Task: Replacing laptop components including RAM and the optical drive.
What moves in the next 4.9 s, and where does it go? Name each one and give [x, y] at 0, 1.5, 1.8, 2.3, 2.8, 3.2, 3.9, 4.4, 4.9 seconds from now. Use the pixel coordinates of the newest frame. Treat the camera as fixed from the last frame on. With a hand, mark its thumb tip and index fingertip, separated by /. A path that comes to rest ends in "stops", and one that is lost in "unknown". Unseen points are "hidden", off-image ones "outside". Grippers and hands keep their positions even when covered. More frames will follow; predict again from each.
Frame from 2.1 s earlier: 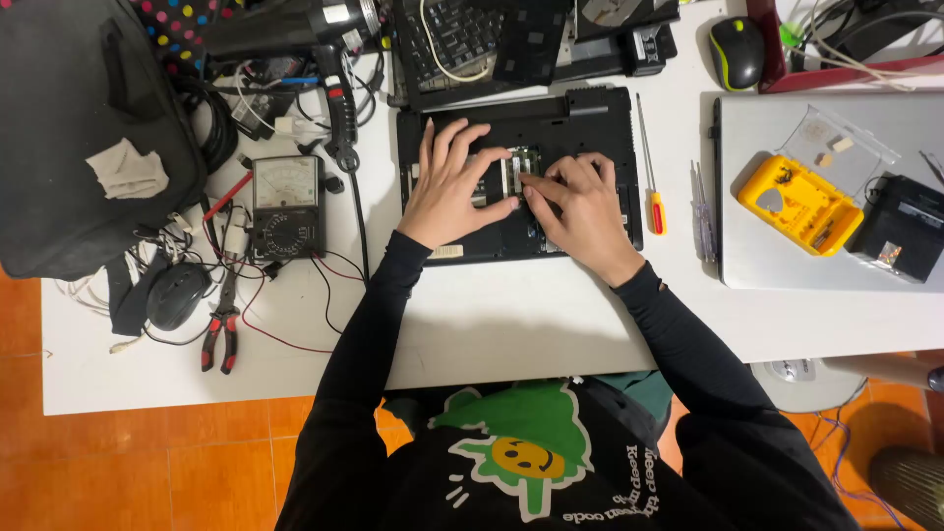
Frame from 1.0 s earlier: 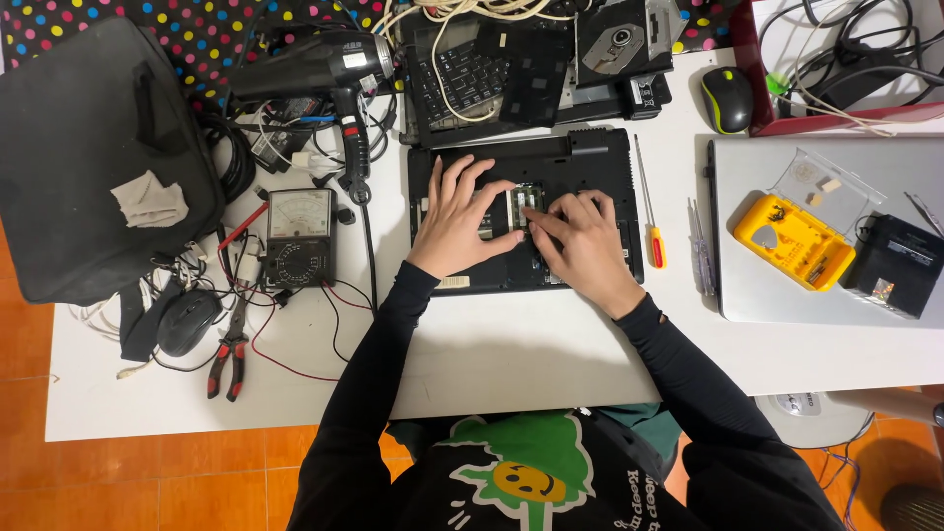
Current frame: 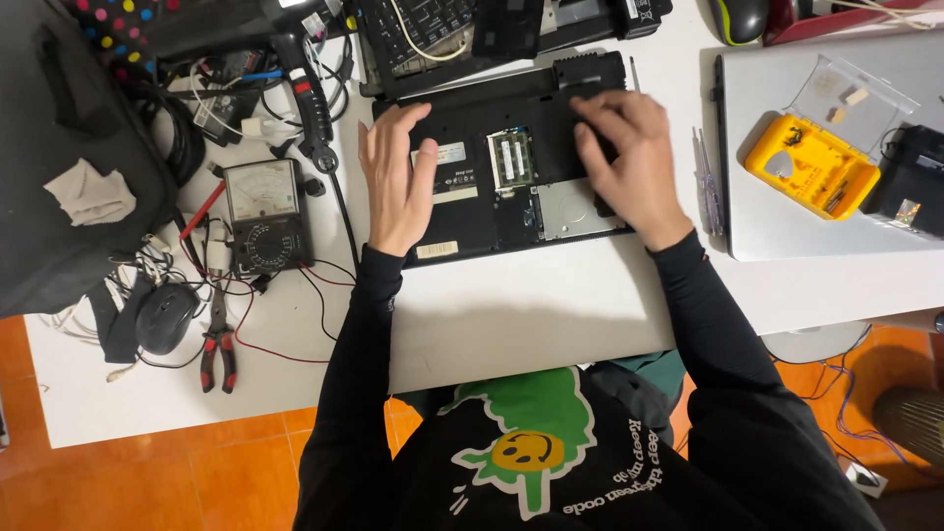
optical drive mechanism with exposed spindle: outside outside outside outside outside outside outside [537, 63] [409, 195]
left hand: [431, 143]/[426, 111] [362, 125]/[352, 90] [369, 124]/[329, 85] [372, 122]/[383, 117] [361, 120]/[350, 107] [365, 120]/[351, 101] [378, 119]/[359, 101] [390, 142]/[390, 96] [328, 160]/[397, 100]
right hand: [582, 130]/[578, 103] [671, 79]/[663, 62] [668, 79]/[667, 52] [655, 79]/[651, 89] [655, 79]/[657, 75] outside outside [648, 67]/[638, 80] [511, 179]/[504, 192]

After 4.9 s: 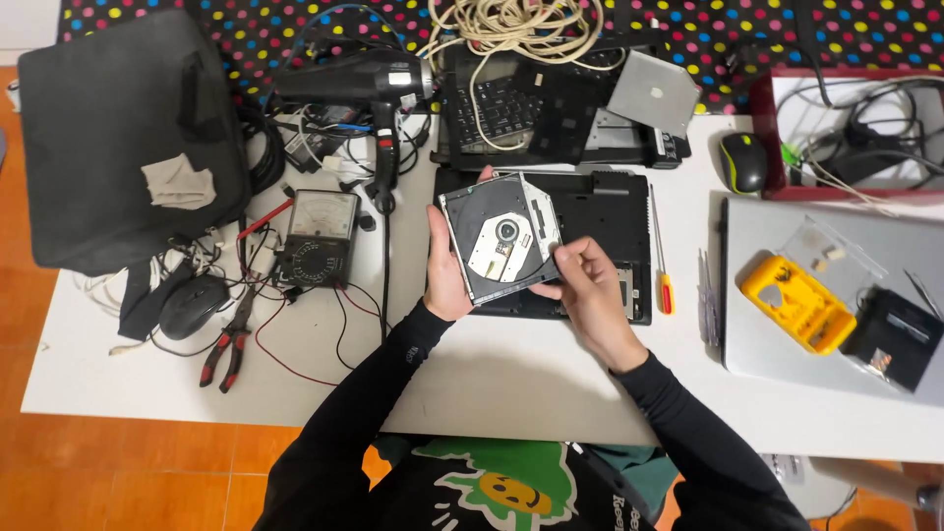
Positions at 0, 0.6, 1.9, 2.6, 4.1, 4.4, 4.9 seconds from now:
optical drive mechanism with exposed spindle: [501, 237] [496, 234] [544, 203] [535, 211] stops
left hand: [428, 203]/[491, 170] [428, 198]/[491, 168] [503, 223]/[505, 195] [518, 236]/[507, 204] [522, 250]/[509, 199] [524, 238]/[509, 195] [524, 235]/[510, 198]
right hand: [565, 250]/[557, 259] [568, 257]/[557, 264] [595, 248]/[581, 241] [583, 252]/[575, 240] [579, 252]/[572, 236] [575, 256]/[569, 238] [568, 260]/[564, 243]

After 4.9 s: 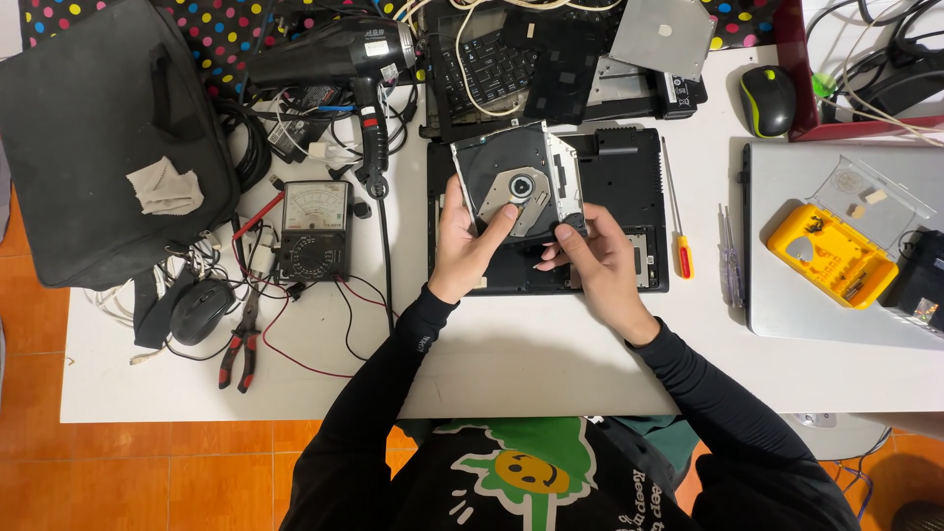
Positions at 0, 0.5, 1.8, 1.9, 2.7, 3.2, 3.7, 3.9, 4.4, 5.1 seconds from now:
left hand: [512, 209]/[494, 169] [514, 222]/[495, 168] [510, 227]/[491, 164] [510, 227]/[491, 163] [512, 209]/[494, 174] [509, 229]/[489, 164] [514, 218]/[497, 165] [513, 211]/[497, 171] [511, 209]/[495, 176] [510, 228]/[492, 165]

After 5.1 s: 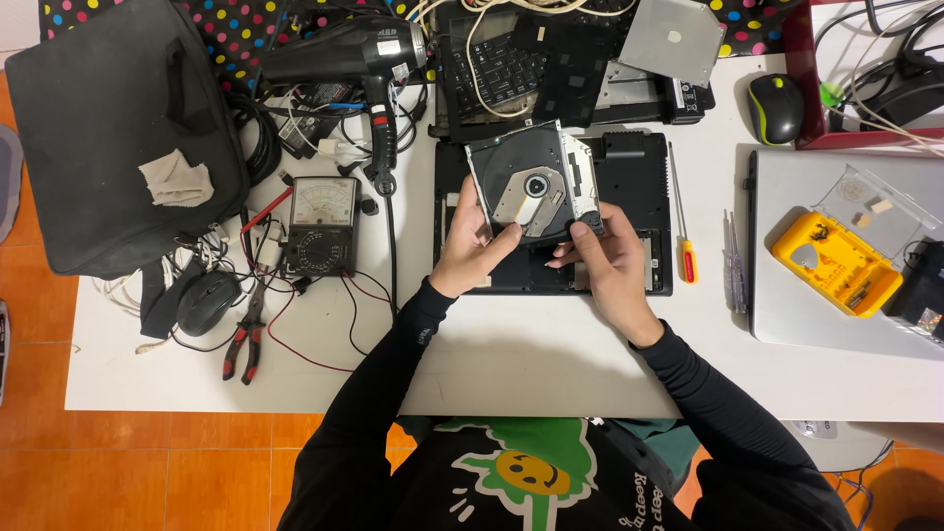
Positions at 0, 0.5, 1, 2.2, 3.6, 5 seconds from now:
optical drive mechanism with exposed spindle: [533, 184] [525, 186] [521, 186] [519, 183] [526, 188] [505, 187]
silver drive cover with yellow label: [671, 38] [671, 38] [671, 38] hidden [650, 142] [606, 160]
left hand: [517, 228]/[501, 165] [519, 212]/[503, 174] [517, 207]/[502, 170] [514, 210]/[496, 166] [502, 202]/[500, 173] [506, 216]/[484, 174]
right hand: [577, 230]/[573, 210] [571, 233]/[567, 214] [564, 235]/[562, 215] [567, 230]/[562, 208] [704, 155]/[700, 143] [646, 185]/[628, 165]

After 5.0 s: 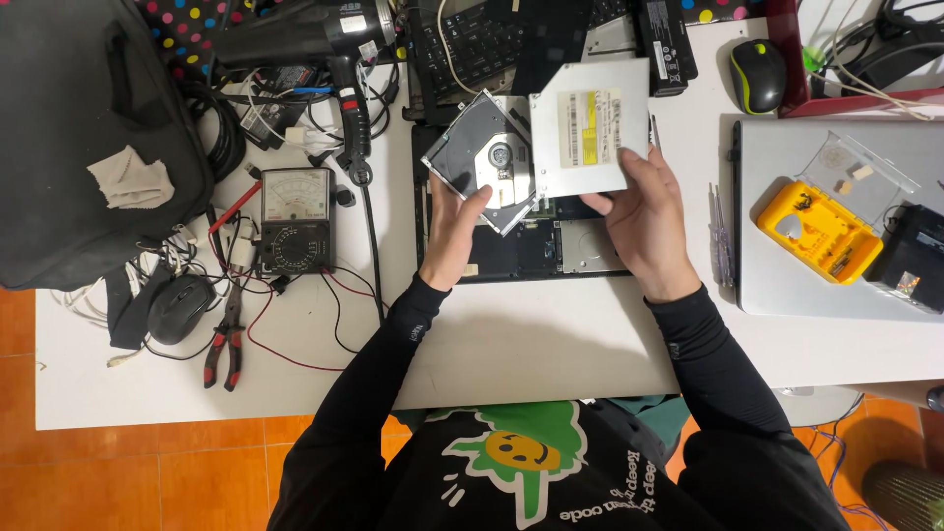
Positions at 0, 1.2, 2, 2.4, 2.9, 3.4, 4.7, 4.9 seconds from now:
optical drive mechanism with exposed spindle: [484, 161] [504, 184] [513, 193] [495, 202] [493, 207] stops
silver drive cover with yellow label: [590, 128] [506, 170] [534, 184] [515, 202] [510, 209] stops
left hand: [485, 193]/[460, 147] [474, 184]/[471, 157] [496, 247]/[498, 171] [509, 249]/[482, 145] [507, 257]/[482, 148] [507, 265]/[480, 155] [502, 263]/[482, 167] [501, 263]/[483, 169]
right hand: [632, 154]/[613, 132] [549, 208]/[543, 223] [519, 255]/[577, 146] [518, 275]/[538, 170] [514, 284]/[529, 177] [516, 289]/[527, 180] [515, 286]/[515, 193] [516, 284]/[515, 192]

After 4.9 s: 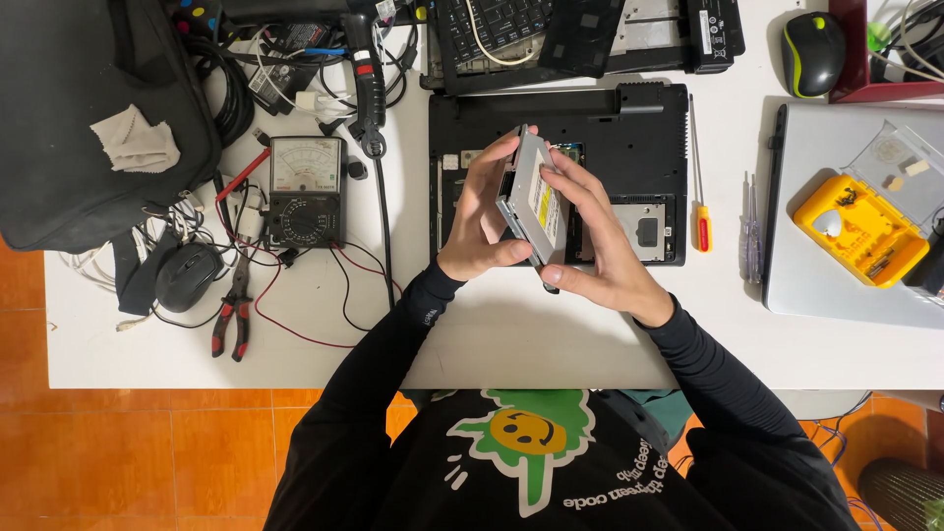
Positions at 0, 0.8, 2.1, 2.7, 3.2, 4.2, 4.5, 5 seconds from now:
optical drive mechanism with exposed spindle: [515, 195] [514, 194] [514, 197] [518, 195] [517, 199] [510, 218] [509, 225] [507, 230]
silver drive cover with yellow label: [537, 199] [535, 200] [528, 195] [533, 194] [529, 197] [525, 219] [523, 224] [523, 229]
left hand: [524, 252]/[510, 147] [525, 249]/[509, 141] [523, 225]/[499, 140] [525, 223]/[501, 137] [521, 240]/[500, 139] [515, 264]/[508, 148] [515, 262]/[507, 152] [508, 271]/[506, 153]
right hand: [540, 277]/[545, 175] [538, 275]/[544, 175] [552, 246]/[536, 174] [549, 244]/[539, 172] [542, 255]/[538, 177] [527, 283]/[534, 193] [524, 282]/[529, 197] [522, 286]/[530, 203]

